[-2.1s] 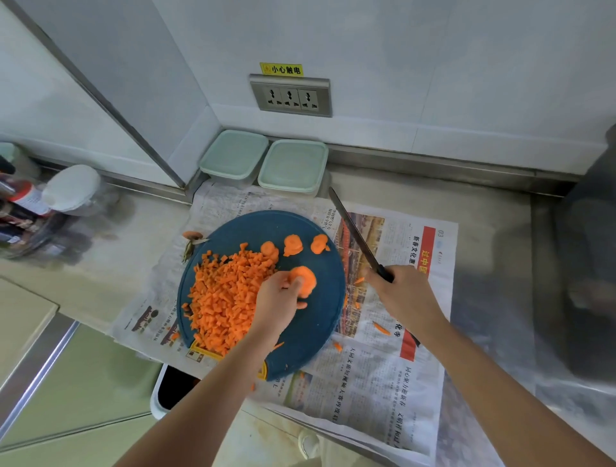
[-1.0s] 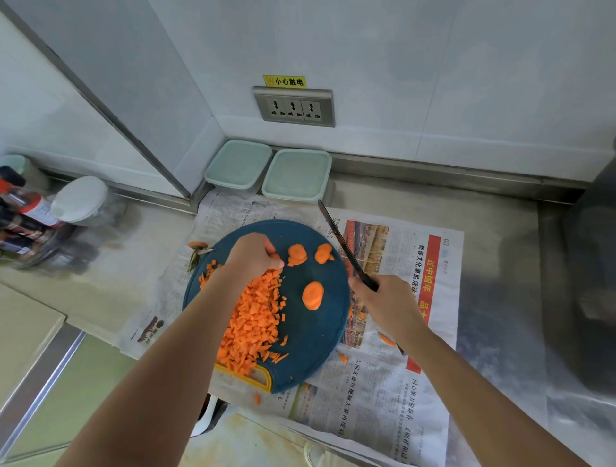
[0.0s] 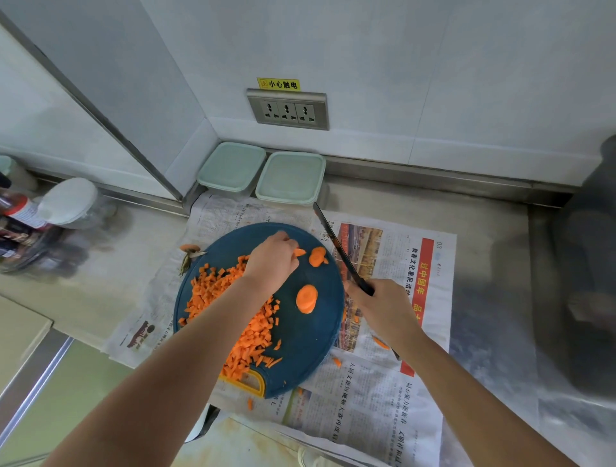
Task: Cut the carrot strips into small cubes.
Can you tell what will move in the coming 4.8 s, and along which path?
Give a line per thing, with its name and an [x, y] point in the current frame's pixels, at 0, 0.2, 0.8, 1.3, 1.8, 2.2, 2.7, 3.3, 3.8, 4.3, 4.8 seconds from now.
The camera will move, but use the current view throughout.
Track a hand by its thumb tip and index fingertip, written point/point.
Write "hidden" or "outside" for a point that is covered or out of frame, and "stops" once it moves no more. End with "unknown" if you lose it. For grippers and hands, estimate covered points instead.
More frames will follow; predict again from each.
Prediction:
black kitchen knife: [353, 273] [357, 275] [358, 287] [354, 289] [352, 286] [355, 292] [348, 340] [341, 330] [346, 321] stops
round carrot slice: [297, 253] [295, 256] [307, 292] [308, 294] [309, 296] [309, 296] [309, 296] [314, 298] stops
small round carrot slice: hidden hidden [269, 264] [269, 264] [273, 262] [261, 251] [304, 289] [311, 292] stops
left hand: [292, 251]/[294, 242] [293, 253]/[294, 250] [318, 294]/[310, 277] [315, 275]/[293, 266] [271, 264]/[266, 262] [261, 250]/[264, 246] [305, 286]/[306, 283] [301, 287]/[306, 310] [282, 276]/[295, 252] [320, 299]/[317, 270] [314, 305]/[315, 285]
right hand: [345, 280]/[357, 307] [351, 284]/[363, 313] [351, 296]/[366, 324] [349, 301]/[368, 329] [346, 298]/[365, 326] [348, 304]/[368, 333] [335, 350]/[356, 387] [331, 332]/[348, 364] [335, 322]/[355, 350] stops

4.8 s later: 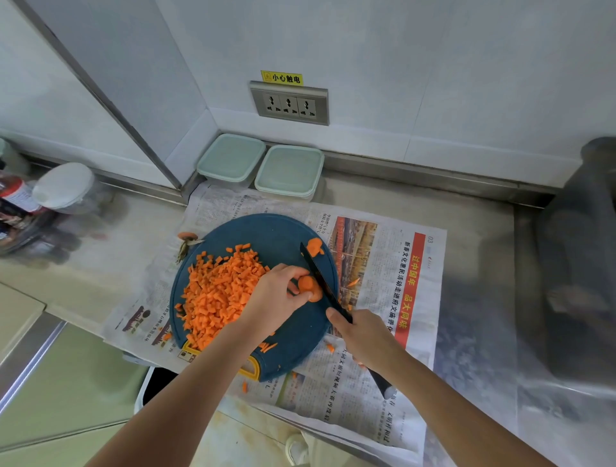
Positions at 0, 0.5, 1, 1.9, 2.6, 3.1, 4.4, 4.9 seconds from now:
black kitchen knife: [338, 306] [338, 306] [339, 306] [331, 305] [329, 305] [322, 307] [322, 310] [325, 314]
small round carrot slice: [305, 283] [297, 283] [294, 278] [296, 243] stops
left hand: [309, 292]/[311, 273] [303, 291]/[303, 275] [300, 286]/[303, 267] [296, 287]/[294, 281] [303, 289]/[300, 283] [304, 295]/[305, 288] [302, 292]/[301, 286] [299, 298]/[301, 291]
right hand: [326, 309]/[346, 334] [328, 310]/[346, 336] [328, 311]/[345, 337] [329, 306]/[349, 347] [330, 308]/[343, 344] [326, 317]/[339, 342] [333, 324]/[336, 338] [328, 330]/[333, 337]

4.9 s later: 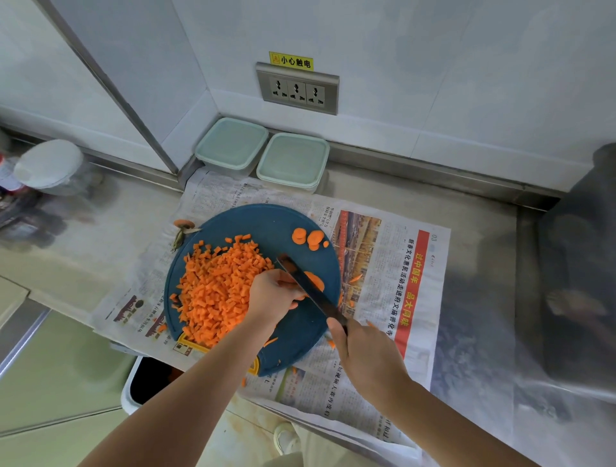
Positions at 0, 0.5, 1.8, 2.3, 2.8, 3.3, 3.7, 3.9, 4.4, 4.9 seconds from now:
black kitchen knife: [329, 310] [343, 299] [326, 306] [326, 308] [324, 309] [322, 295] [324, 306] [322, 309] [321, 312] [317, 307]
round carrot slice: hidden [300, 273] [304, 225] stops
left hand: [300, 292]/[303, 285] [296, 270]/[295, 269] [306, 286]/[301, 301] [306, 289]/[300, 302] [304, 289]/[300, 303] [307, 287]/[302, 302] [306, 289]/[301, 302] [304, 292]/[301, 304] [301, 295]/[299, 305] [305, 291]/[303, 303]
right hand: [334, 328]/[335, 333] [346, 306]/[358, 343] [344, 326]/[337, 332] [330, 319]/[336, 333] [319, 313]/[336, 337] [326, 296]/[344, 330] [341, 324]/[340, 333] [342, 326]/[337, 334] [324, 322]/[337, 343] [318, 309]/[339, 346]

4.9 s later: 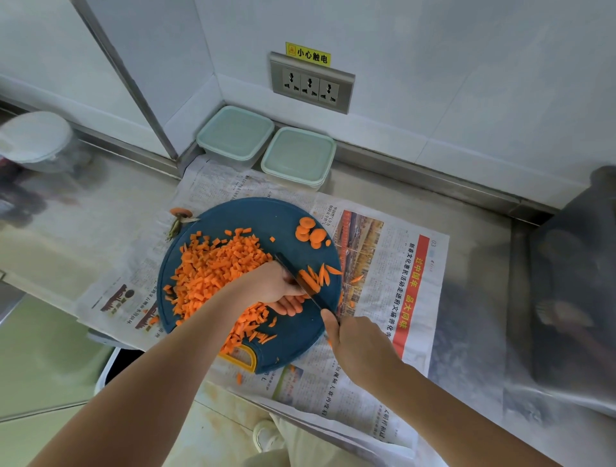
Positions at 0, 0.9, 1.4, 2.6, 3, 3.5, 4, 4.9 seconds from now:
black kitchen knife: [320, 306] [319, 316] [315, 314] [337, 292] [363, 289] [366, 296] [359, 298] [323, 298]
stack of carrot slices, cut into strips: [310, 281] [311, 282] [311, 282] [309, 282] [317, 280] [325, 283] [317, 280] [315, 280]
left hand: [306, 290]/[302, 302] [300, 295]/[300, 303] [297, 295]/[298, 303] [304, 285]/[302, 295] [305, 275]/[292, 277] [312, 316]/[315, 310] [315, 276]/[316, 263] [300, 285]/[295, 294]
right hand: [321, 309]/[340, 347] [328, 327]/[332, 349] [320, 322]/[329, 350] [338, 278]/[350, 322] [362, 276]/[374, 319] [367, 281]/[376, 327] [362, 292]/[375, 332] [328, 300]/[351, 338]

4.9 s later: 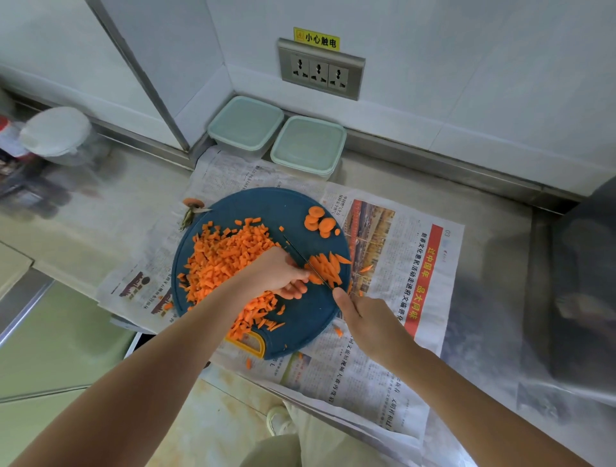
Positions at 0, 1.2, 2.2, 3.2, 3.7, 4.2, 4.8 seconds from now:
black kitchen knife: [330, 287] [331, 295] [360, 263] [366, 297] [361, 301] [360, 302] [373, 310]
left hand: [308, 274]/[304, 283] [306, 275]/[303, 281] [302, 275]/[298, 284] [333, 280]/[323, 267] [330, 301]/[315, 251] [329, 291]/[325, 254] [336, 296]/[325, 285]
right hand: [335, 289]/[358, 327] [330, 286]/[349, 322] [360, 250]/[369, 292] [371, 295]/[382, 338] [365, 308]/[374, 351] [364, 303]/[371, 348] [375, 300]/[375, 339]

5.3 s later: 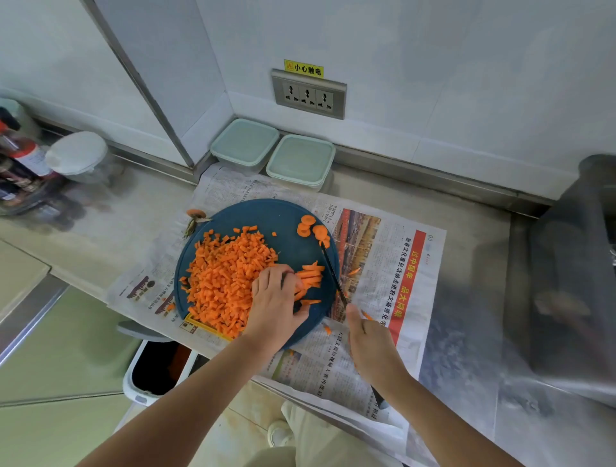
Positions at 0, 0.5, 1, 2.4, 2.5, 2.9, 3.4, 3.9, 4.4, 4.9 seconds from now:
black kitchen knife: [345, 303] [331, 297] [336, 298] [320, 301] [318, 300] [320, 308] [314, 307] [344, 291] [351, 301] [323, 318]
stack of carrot slices, cut into strips: [308, 280] [302, 282] [301, 281] [310, 286] [310, 287] [305, 290] [309, 288] [308, 287] [318, 286] [301, 292]
left hand: [304, 312]/[297, 293] [304, 304]/[287, 263] [288, 295]/[289, 283] [305, 315]/[293, 284] [305, 315]/[292, 283] [309, 310]/[287, 282] [302, 311]/[287, 288] [311, 295]/[298, 282] [326, 301]/[320, 297] [304, 316]/[289, 300]
right hand: [348, 306]/[347, 339] [333, 295]/[339, 340] [339, 297]/[348, 339] [325, 303]/[328, 334] [327, 305]/[328, 327] [325, 304]/[341, 347] [318, 306]/[330, 342] [347, 280]/[354, 321] [354, 287]/[363, 329] [328, 316]/[339, 355]

